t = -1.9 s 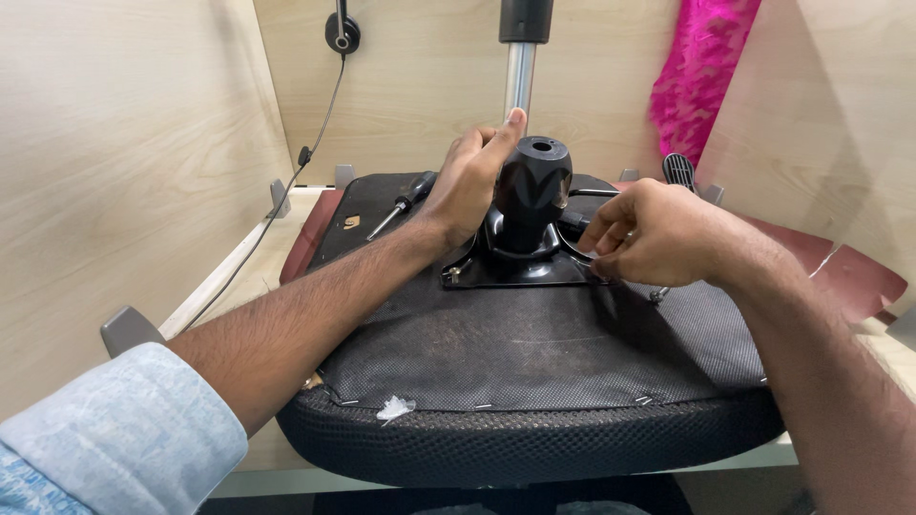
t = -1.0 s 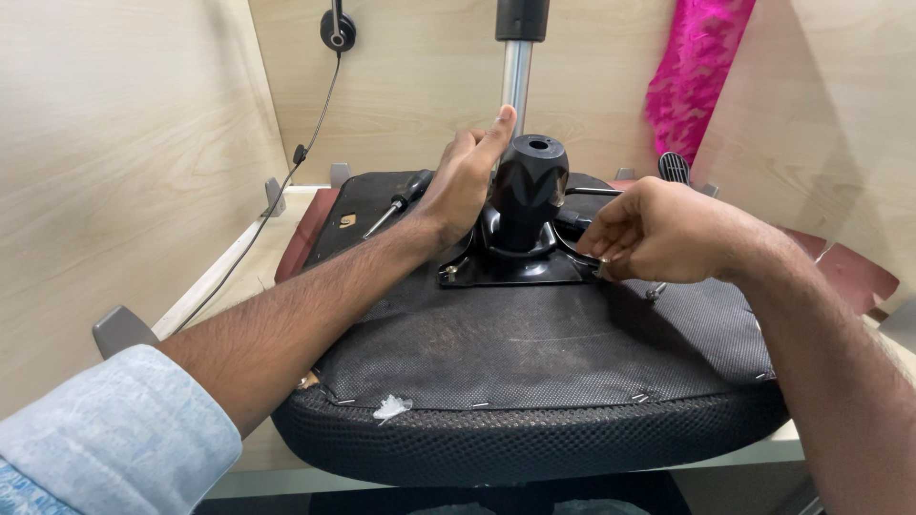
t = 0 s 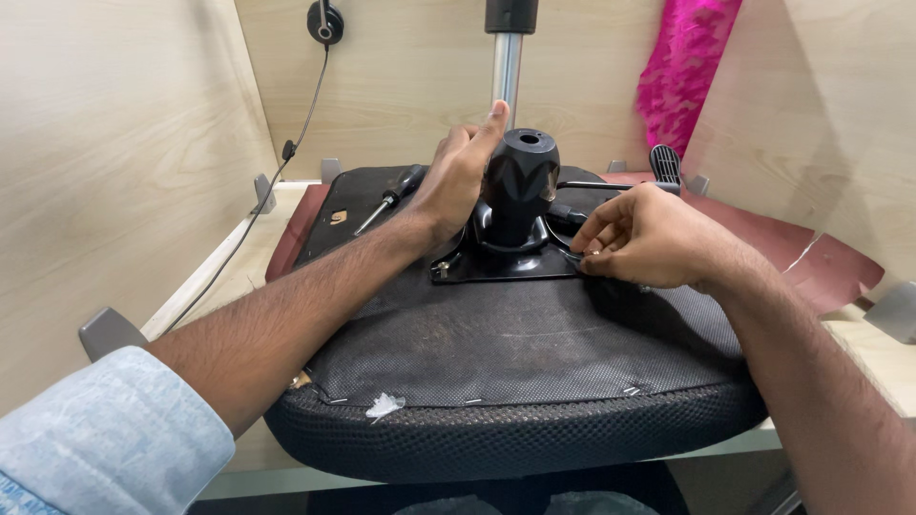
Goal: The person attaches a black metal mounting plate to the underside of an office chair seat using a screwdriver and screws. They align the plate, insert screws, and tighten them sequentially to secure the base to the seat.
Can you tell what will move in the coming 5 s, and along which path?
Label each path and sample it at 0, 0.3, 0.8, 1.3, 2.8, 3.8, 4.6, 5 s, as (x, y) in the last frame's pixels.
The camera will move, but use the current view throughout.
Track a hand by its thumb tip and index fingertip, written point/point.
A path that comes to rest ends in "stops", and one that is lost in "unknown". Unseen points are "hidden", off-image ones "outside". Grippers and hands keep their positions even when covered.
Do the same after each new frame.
silver screw: (581, 265) (588, 261) (588, 263) (575, 260) (582, 262) (583, 265) (580, 204) (631, 225)
left hand: (494, 104)/(495, 154) (494, 104)/(494, 158) (495, 103)/(484, 161) (491, 110)/(489, 164) (477, 106)/(506, 156) (478, 110)/(500, 167) (510, 129)/(495, 148) (501, 121)/(494, 151)
right hand: (577, 266)/(580, 252) (585, 262)/(581, 249) (583, 258)/(590, 247) (571, 261)/(578, 249) (587, 257)/(599, 250) (613, 267)/(581, 260) (587, 191)/(596, 192) (638, 210)/(633, 204)

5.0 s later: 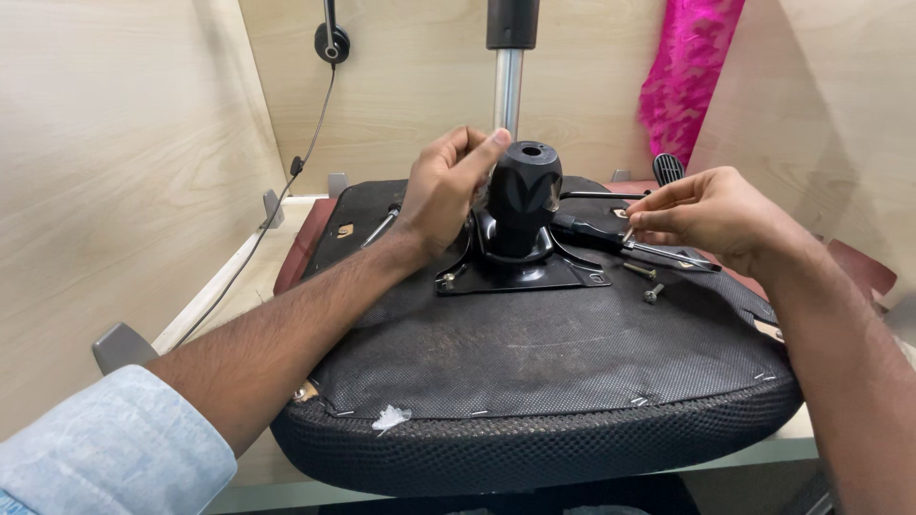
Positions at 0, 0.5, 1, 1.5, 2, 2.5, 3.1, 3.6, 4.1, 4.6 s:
large black-handled screwdriver: (624, 243) (624, 243) (629, 227) (585, 133) (453, 141) (442, 147) (434, 151) (435, 152) stops
silver screw: (628, 235) (596, 264) (596, 264) (596, 264) hidden hidden hidden hidden hidden hidden
left hand: (496, 137)/(491, 166) (470, 125)/(490, 186) (451, 196)/(463, 209) (424, 194)/(450, 195) (380, 89)/(452, 103) (417, 106)/(463, 97) (411, 96)/(464, 80) (420, 96)/(465, 91) (429, 95)/(478, 106) (429, 102)/(480, 98)
right hand: (635, 220)/(630, 215) (623, 234)/(623, 225) (623, 232)/(628, 224) (593, 113)/(562, 138) (436, 150)/(433, 144) (422, 166)/(451, 159) (421, 175)/(450, 168) (422, 167)/(426, 180) (434, 170)/(436, 170) (426, 164)/(428, 162)

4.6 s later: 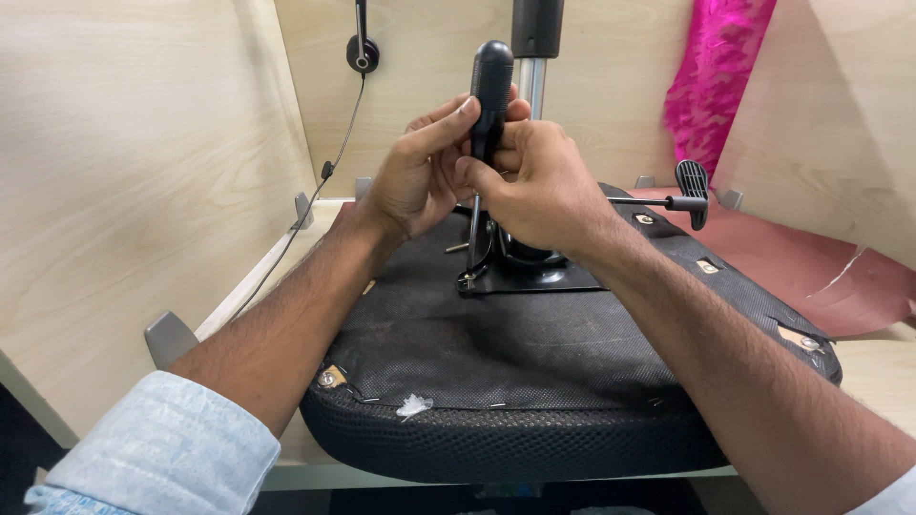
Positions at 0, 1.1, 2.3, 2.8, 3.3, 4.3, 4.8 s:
left hand: (468, 105)/(514, 101) (481, 111)/(504, 96) (469, 108)/(497, 108) (451, 98)/(503, 88) (447, 96)/(501, 89) (452, 87)/(487, 101) (463, 91)/(513, 100)
right hand: (462, 163)/(463, 161) (473, 161)/(480, 162) (463, 157)/(471, 156) (452, 165)/(481, 160) (454, 163)/(483, 158) (460, 160)/(471, 151) (467, 156)/(475, 168)

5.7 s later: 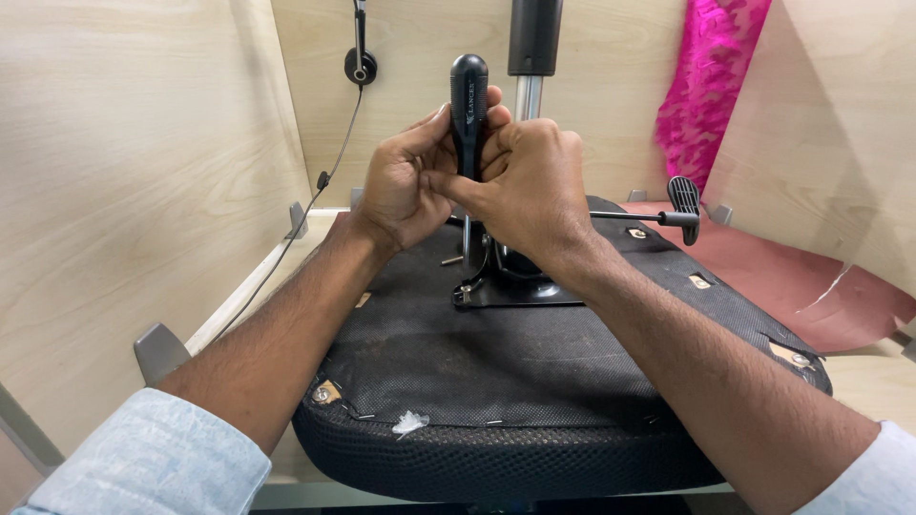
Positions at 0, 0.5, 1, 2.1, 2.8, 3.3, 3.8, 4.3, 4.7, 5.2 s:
large black-handled screwdriver: (468, 164) (469, 168) (470, 162) (468, 162) (473, 167) (474, 163) (468, 181) (480, 148) (476, 161) (474, 160)
left hand: (439, 104)/(494, 99) (439, 104)/(492, 102) (440, 106)/(490, 100) (442, 104)/(489, 107) (442, 112)/(510, 121) (448, 113)/(509, 126) (466, 126)/(511, 114) (456, 120)/(496, 105) (460, 127)/(492, 114) (447, 124)/(491, 120)
right hand: (436, 172)/(473, 186) (442, 180)/(478, 187) (453, 164)/(475, 172) (449, 169)/(472, 181) (460, 173)/(463, 180) (453, 170)/(477, 182) (451, 180)/(455, 177) (467, 154)/(481, 130) (458, 161)/(466, 139) (453, 165)/(475, 134)

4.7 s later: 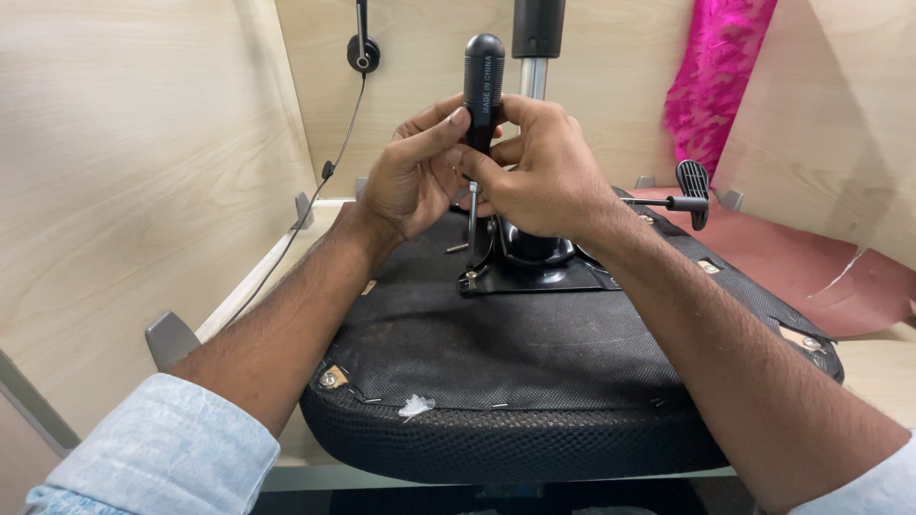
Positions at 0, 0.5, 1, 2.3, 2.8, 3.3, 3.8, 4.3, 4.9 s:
left hand: (460, 114)/(493, 101) (448, 112)/(492, 107) (453, 112)/(505, 109) (435, 82)/(491, 62) (453, 89)/(483, 47) (465, 98)/(481, 53) (470, 93)/(516, 89) (469, 95)/(512, 90) (444, 91)/(498, 77)
right hand: (459, 150)/(467, 127) (453, 154)/(476, 122) (463, 157)/(486, 155) (458, 151)/(479, 170) (459, 149)/(482, 173) (461, 150)/(482, 177) (462, 154)/(489, 169) (459, 154)/(494, 181) (466, 151)/(472, 139)

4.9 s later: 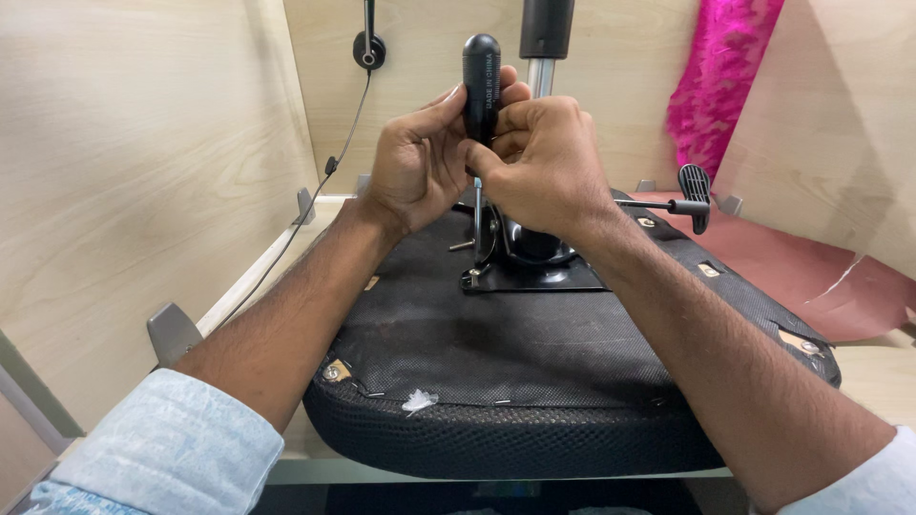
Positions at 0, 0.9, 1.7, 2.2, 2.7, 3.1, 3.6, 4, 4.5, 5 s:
left hand: (453, 91)/(508, 78) (493, 115)/(496, 93) (484, 106)/(511, 84) (482, 102)/(511, 94) (473, 87)/(504, 94) (479, 97)/(517, 96) (481, 92)/(513, 95) (487, 99)/(512, 96) (496, 112)/(503, 86) (491, 105)/(510, 91)
right hand: (474, 151)/(479, 139) (471, 152)/(485, 159) (472, 151)/(494, 179) (471, 156)/(488, 172) (467, 149)/(480, 156) (469, 151)/(478, 155) (471, 145)/(486, 145) (467, 156)/(486, 160) (476, 149)/(492, 158) (477, 155)/(495, 156)

